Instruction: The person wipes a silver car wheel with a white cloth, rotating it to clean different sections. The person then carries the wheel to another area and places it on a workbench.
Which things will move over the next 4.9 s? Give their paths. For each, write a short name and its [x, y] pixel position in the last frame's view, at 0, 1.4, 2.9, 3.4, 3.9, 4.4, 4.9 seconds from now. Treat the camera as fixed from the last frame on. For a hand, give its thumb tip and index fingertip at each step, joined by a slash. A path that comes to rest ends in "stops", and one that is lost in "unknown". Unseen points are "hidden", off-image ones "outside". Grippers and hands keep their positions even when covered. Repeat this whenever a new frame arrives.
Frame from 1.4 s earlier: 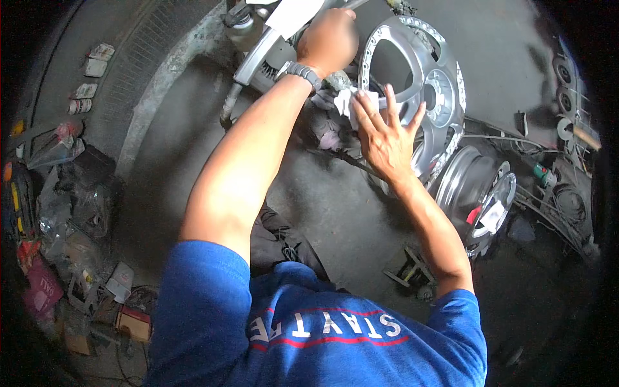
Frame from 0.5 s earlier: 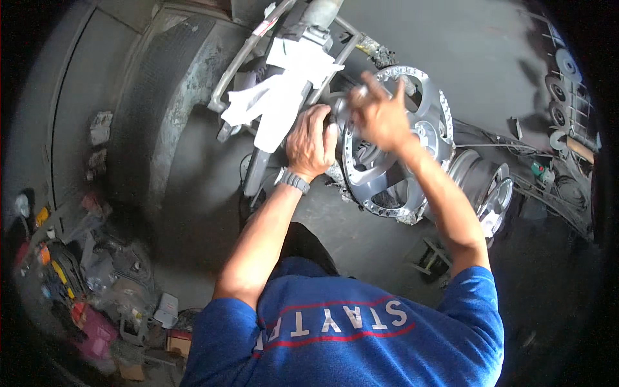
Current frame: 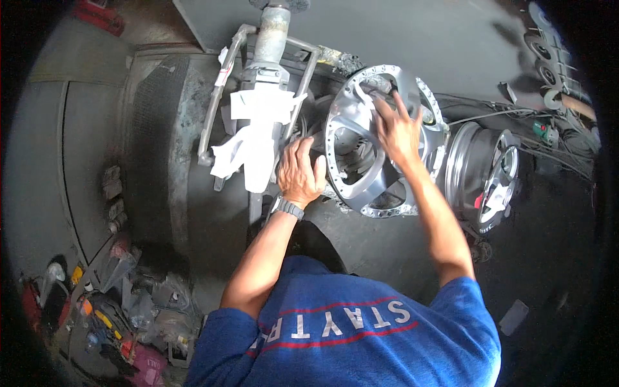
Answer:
white wiping cloth: [370, 101] [347, 101] [372, 116] [376, 148] [381, 143] [376, 165] [363, 179]
left hand: [320, 157]/[309, 137] [314, 153]/[304, 135] [314, 149]/[302, 131] [313, 146]/[302, 129] [313, 145]/[304, 129] [313, 144]/[304, 128] [309, 142]/[299, 127]
right hand: [376, 116]/[375, 102] [342, 124]/[351, 104] [366, 136]/[376, 120] [364, 171]/[378, 154] [370, 164]/[381, 146] [365, 185]/[378, 167] [347, 197]/[362, 182]

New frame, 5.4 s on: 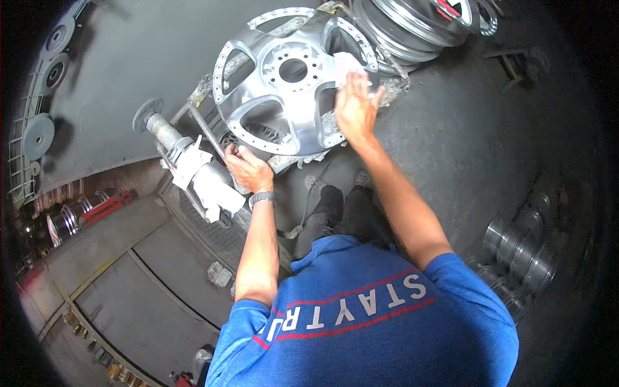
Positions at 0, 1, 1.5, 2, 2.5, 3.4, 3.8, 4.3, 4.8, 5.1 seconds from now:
white wiping cloth: [349, 70] [320, 149] [371, 88] [308, 79] [313, 73] [337, 73] [304, 38] [311, 48] [304, 28] [282, 47]
left hand: [241, 148]/[232, 146] [239, 148]/[230, 148] [239, 148]/[230, 147] [237, 148]/[228, 147] [235, 156]/[226, 157] [234, 161]/[228, 163] [237, 159]/[230, 161] [238, 162]/[229, 163] [240, 163]/[231, 165] [243, 160]/[234, 163]
right hand: [338, 93]/[346, 74] [331, 174]/[325, 155] [364, 101]/[375, 88] [314, 86]/[315, 70] [312, 96]/[312, 78] [347, 95]/[336, 78] [317, 56]/[304, 38] [330, 61]/[313, 46] [322, 44]/[311, 30] [311, 60]/[293, 47]

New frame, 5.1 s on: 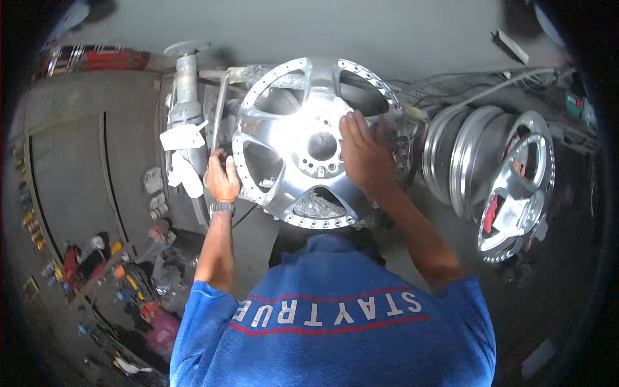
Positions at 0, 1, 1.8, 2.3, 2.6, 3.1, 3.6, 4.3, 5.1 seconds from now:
white wiping cloth: [342, 112] [281, 119] [330, 58] [326, 58] [254, 103] [364, 70] [316, 60] [338, 58] [332, 91]
left hand: [229, 159]/[222, 152] [235, 157]/[226, 151] [238, 158]/[230, 149] [243, 165]/[236, 154] [241, 165]/[236, 155] [239, 165]/[237, 155] [239, 163]/[234, 153] stops
right hand: [350, 148]/[349, 123] [293, 144]/[286, 123] [328, 63]/[335, 52] [330, 71]/[335, 58] [264, 126]/[266, 115] [373, 69]/[376, 74] [319, 69]/[324, 58] [342, 59]/[348, 62] [327, 124]/[331, 108]

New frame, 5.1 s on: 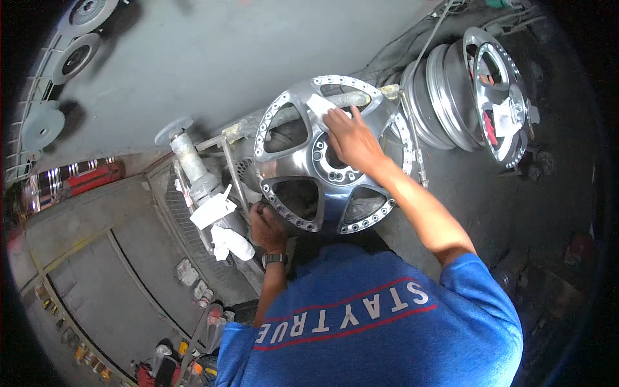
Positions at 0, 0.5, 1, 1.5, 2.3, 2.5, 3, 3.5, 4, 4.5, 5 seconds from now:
white wiping cloth: [321, 107] [317, 76] [403, 129] [352, 144] [371, 134] [364, 129] [369, 129] [383, 100] [368, 123] [370, 116] [379, 115]
left hand: [266, 209]/[259, 203] [258, 207]/[253, 202] [253, 206]/[248, 202] [255, 206]/[248, 203] [263, 201]/[255, 198] [267, 202]/[258, 200] [268, 198]/[259, 198] [261, 203]/[254, 200] stops
right hand: [332, 136]/[328, 122] [324, 78]/[323, 77] [400, 125]/[396, 126] [352, 161]/[348, 145] [369, 154]/[364, 138] [371, 155]/[364, 137] [377, 149]/[371, 132] [385, 120]/[380, 107] [368, 153]/[364, 134] [363, 142]/[360, 123] [371, 142]/[370, 123]

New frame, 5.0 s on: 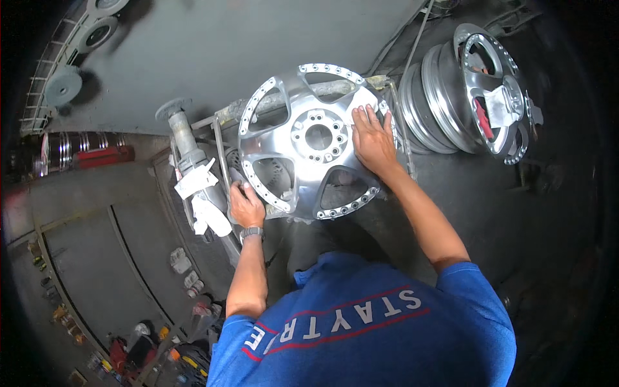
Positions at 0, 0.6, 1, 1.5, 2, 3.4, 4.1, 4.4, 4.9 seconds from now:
white wiping cloth: [363, 103] [353, 107] [355, 104] [343, 104] [327, 105] [347, 134] [342, 143] [303, 159] [343, 143]
left hand: [245, 184]/[239, 183] [247, 184]/[240, 183] [248, 184]/[240, 182] [248, 183]/[240, 181] [247, 184]/[240, 182] [240, 188]/[235, 186] [254, 249]/[250, 241] [274, 258]/[272, 251] [276, 250]/[278, 245]
right hand: [354, 128]/[354, 110] [355, 132]/[348, 115] [359, 130]/[349, 113] [347, 124]/[337, 108] [326, 126]/[320, 107] [347, 158]/[344, 138] [330, 172]/[328, 151] [299, 184]/[294, 162] [330, 167]/[332, 148]

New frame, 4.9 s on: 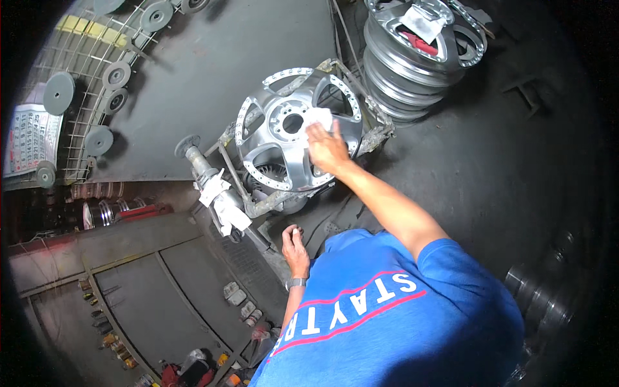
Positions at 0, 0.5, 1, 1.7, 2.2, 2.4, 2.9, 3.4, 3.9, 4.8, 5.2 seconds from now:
white wiping cloth: [317, 121] [350, 149] [307, 223] [307, 220] [344, 202] [367, 196] [379, 170] [369, 137] [328, 119] [317, 122] [312, 154]
left hand: [294, 231]/[296, 227] [291, 233]/[294, 231] [289, 226]/[292, 212] [305, 213]/[308, 209] [328, 195]/[328, 194] [358, 188]/[361, 186] [394, 184]/[393, 182] [373, 210]/[367, 209] [352, 233]/[349, 233] [337, 238]/[334, 238] [341, 245]/[339, 245]
right hand: [314, 143]/[312, 128] [334, 167]/[340, 155] [313, 201]/[303, 204] [312, 219]/[307, 197] [360, 195]/[357, 192] [373, 198]/[370, 192] [379, 163]/[372, 163] [361, 136]/[372, 131] [326, 124]/[332, 110] [318, 125]/[316, 111] [313, 150]/[303, 150]

